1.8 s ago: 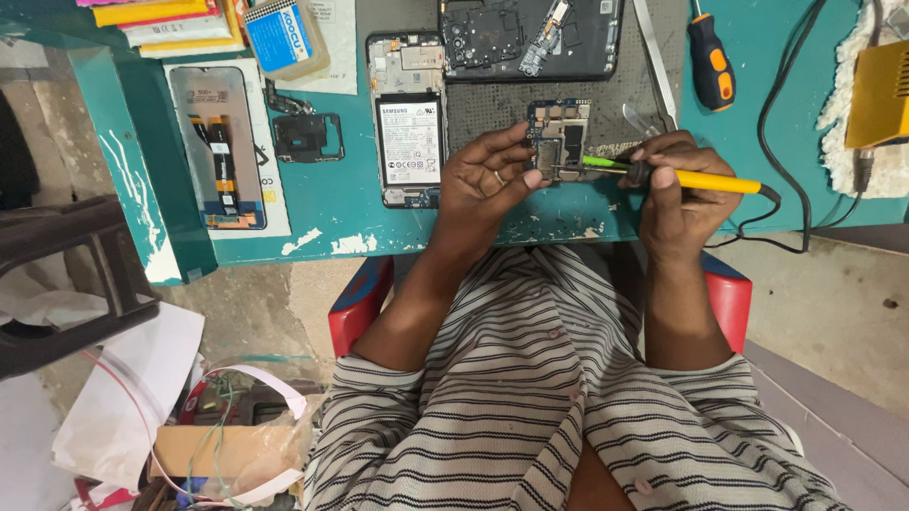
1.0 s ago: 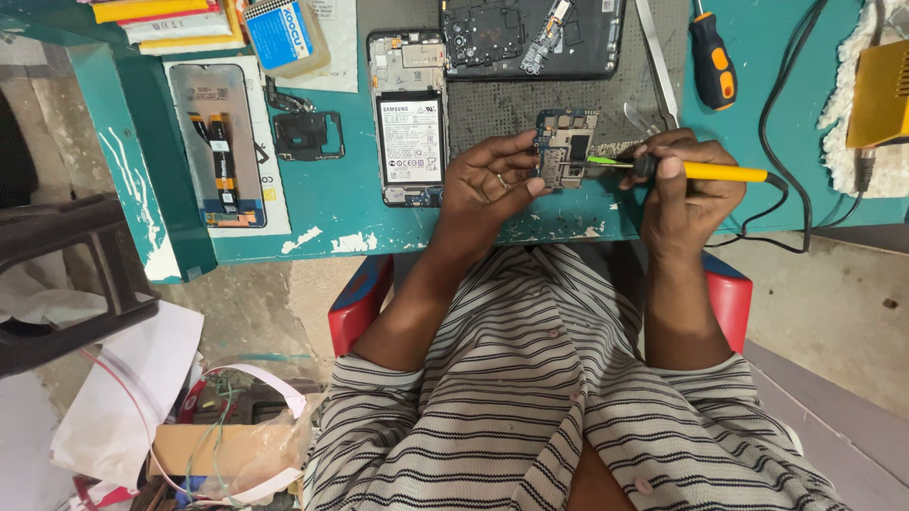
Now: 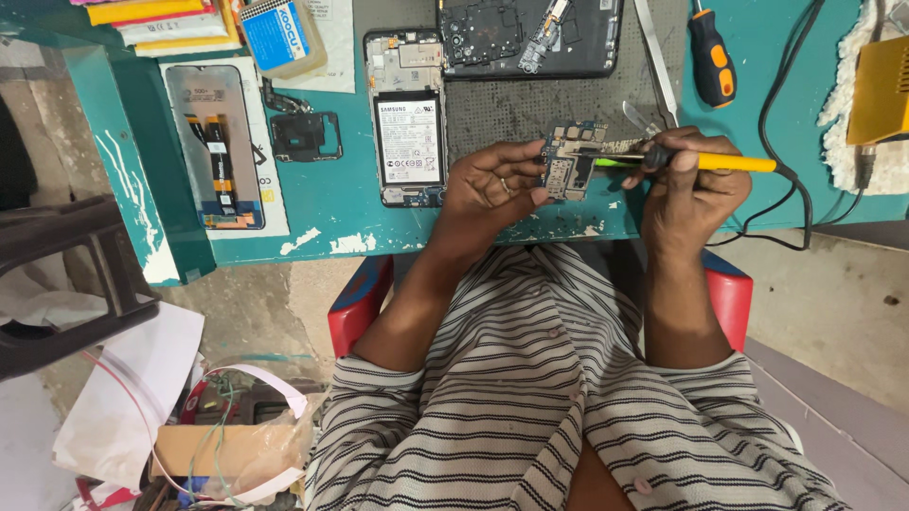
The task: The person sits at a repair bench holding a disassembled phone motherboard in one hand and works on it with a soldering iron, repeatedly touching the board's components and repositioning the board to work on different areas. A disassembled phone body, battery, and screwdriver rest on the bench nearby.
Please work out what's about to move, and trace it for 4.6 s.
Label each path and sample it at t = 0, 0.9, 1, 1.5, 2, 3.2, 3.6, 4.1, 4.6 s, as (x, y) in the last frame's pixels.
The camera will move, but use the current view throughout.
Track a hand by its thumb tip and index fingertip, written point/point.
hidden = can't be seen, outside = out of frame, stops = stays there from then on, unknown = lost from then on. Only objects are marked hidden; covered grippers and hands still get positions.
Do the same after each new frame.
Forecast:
blue phone motherboard: (572, 159) (572, 159) (571, 159) (572, 159) (572, 159) (572, 159) (571, 153) (571, 145) (566, 138)
yellow-handled soldering iron: (682, 160) (678, 166) (677, 166) (675, 171) (675, 169) (675, 163) (676, 168) (671, 172) (661, 174)
left hand: (542, 197)/(542, 147) (541, 198)/(543, 144) (541, 197)/(542, 142) (542, 197)/(544, 142) (539, 197)/(542, 143) (536, 192)/(541, 138) (537, 186)/(540, 132) (538, 180)/(538, 118) (535, 172)/(523, 111)
right hand: (688, 156)/(671, 147) (678, 168)/(671, 147) (677, 168)/(671, 148) (663, 166)/(668, 154) (662, 164)/(666, 152) (674, 154)/(666, 153) (673, 164)/(669, 150) (663, 169)/(663, 154) (651, 170)/(656, 157)

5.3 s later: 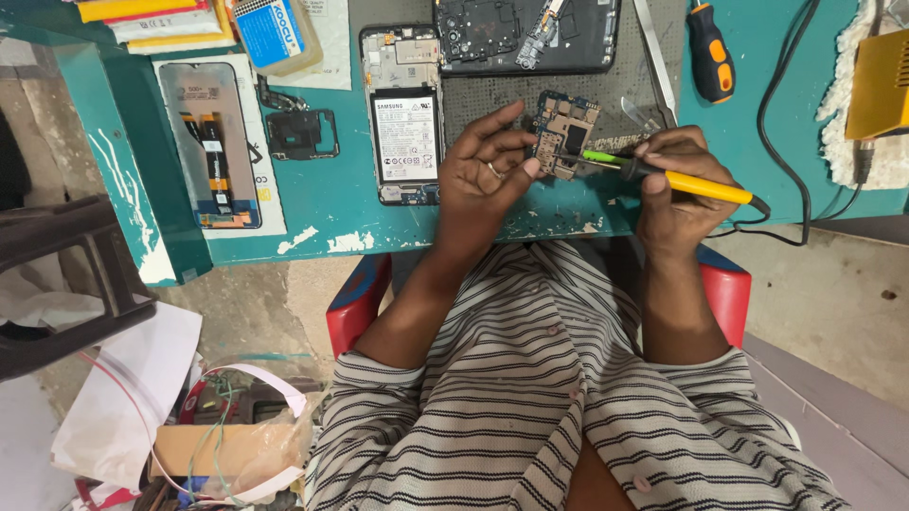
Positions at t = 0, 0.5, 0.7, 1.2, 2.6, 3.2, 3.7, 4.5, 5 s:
blue phone motherboard: (564, 135) (560, 133) (559, 132) (554, 131) (522, 132) (508, 132) (526, 156) (576, 171) (552, 138)
yellow-handled soldering iron: (658, 176) (652, 178) (655, 173) (650, 172) (696, 170) (700, 168) (668, 168) (670, 141) (665, 175)
left hand: (535, 168)/(517, 108) (533, 167)/(506, 103) (531, 168)/(503, 101) (526, 170)/(499, 97) (538, 138)/(515, 106) (530, 136)/(520, 128) (507, 195)/(524, 167) (567, 224)/(548, 136) (540, 177)/(535, 150)
right hand: (647, 179)/(654, 160) (641, 179)/(646, 161) (643, 173)/(650, 159) (638, 176)/(647, 156) (703, 185)/(696, 152) (705, 182)/(700, 151) (647, 183)/(666, 140) (610, 160)/(674, 119) (682, 205)/(672, 152)

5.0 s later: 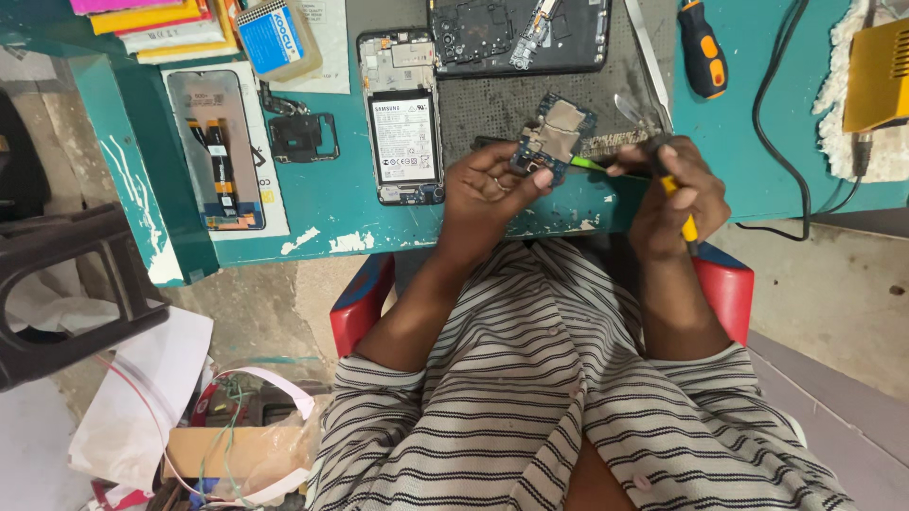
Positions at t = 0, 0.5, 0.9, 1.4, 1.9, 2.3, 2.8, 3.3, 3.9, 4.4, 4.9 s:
yellow-handled soldering iron: (663, 172) (611, 197) (611, 197) (610, 198) (612, 189) (612, 186) (619, 179) (619, 179) (612, 184) (607, 190) (610, 197)
right hand: (680, 202)/(670, 149) (612, 202)/(621, 189) (606, 200)/(616, 191) (605, 200)/(614, 191) (605, 194)/(620, 184) (603, 186)/(614, 178) (609, 180)/(625, 168) (606, 183)/(621, 168) (600, 185)/(613, 174) (599, 190)/(610, 179) (600, 198)/(610, 186)

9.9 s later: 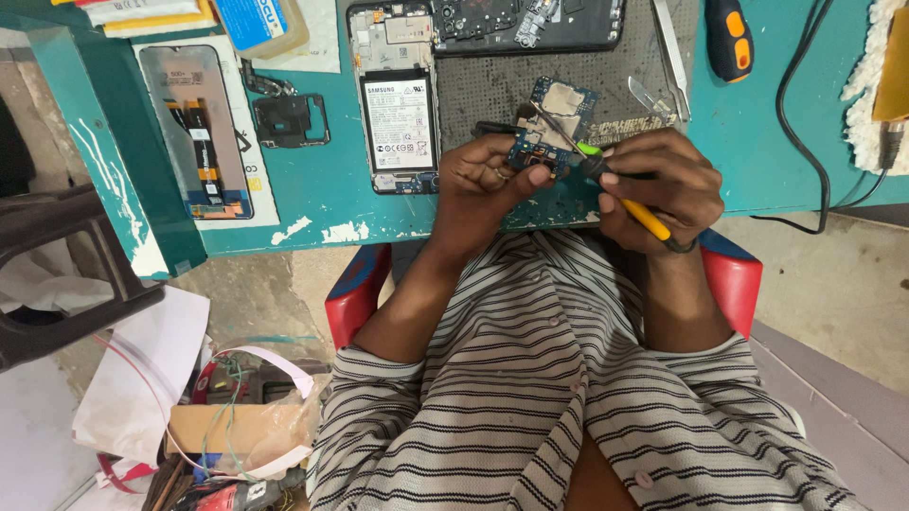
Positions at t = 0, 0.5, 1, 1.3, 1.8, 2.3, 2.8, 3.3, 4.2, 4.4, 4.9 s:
blue phone motherboard: (551, 126) (553, 126) (545, 120) (542, 117) (534, 112) (534, 113) (547, 124) (552, 128) (558, 136) (557, 133) (549, 127)
yellow-handled soldering iron: (609, 183) (610, 184) (608, 188) (607, 189) (608, 190) (619, 181) (620, 178) (620, 178) (628, 179) (618, 180) (630, 170)
right hand: (596, 184)/(609, 177) (597, 186)/(608, 178) (595, 189)/(607, 185) (595, 189)/(605, 184) (597, 187)/(607, 185) (610, 180)/(621, 169) (609, 179)/(623, 170) (612, 179)/(622, 164) (617, 183)/(628, 167) (609, 183)/(621, 172) (621, 175)/(633, 156)

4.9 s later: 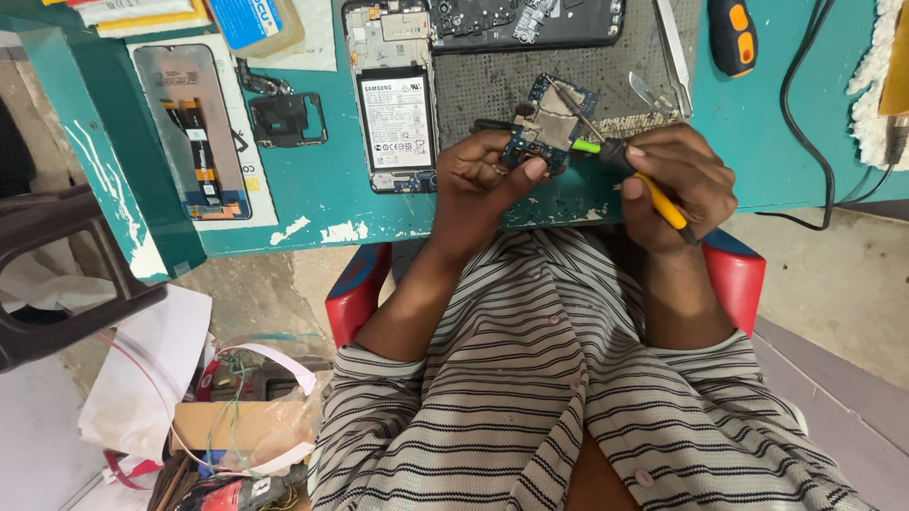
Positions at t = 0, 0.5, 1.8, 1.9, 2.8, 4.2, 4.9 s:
blue phone motherboard: (548, 124) (543, 120) (555, 128) (552, 126) (543, 119) (523, 135) (517, 141)
yellow-handled soldering iron: (631, 166) (632, 163) (620, 170) (616, 172) (629, 163) (656, 158) (653, 163)
left hand: (536, 165)/(536, 146) (530, 160)/(532, 141) (539, 173)/(538, 147) (540, 168)/(539, 145) (531, 161)/(536, 143) (524, 144)/(512, 131) (527, 142)/(506, 137)
right hand: (621, 171)/(634, 152) (632, 168)/(635, 150) (615, 171)/(622, 156) (609, 174)/(619, 161) (623, 166)/(635, 149) (666, 177)/(665, 139) (663, 177)/(660, 145)

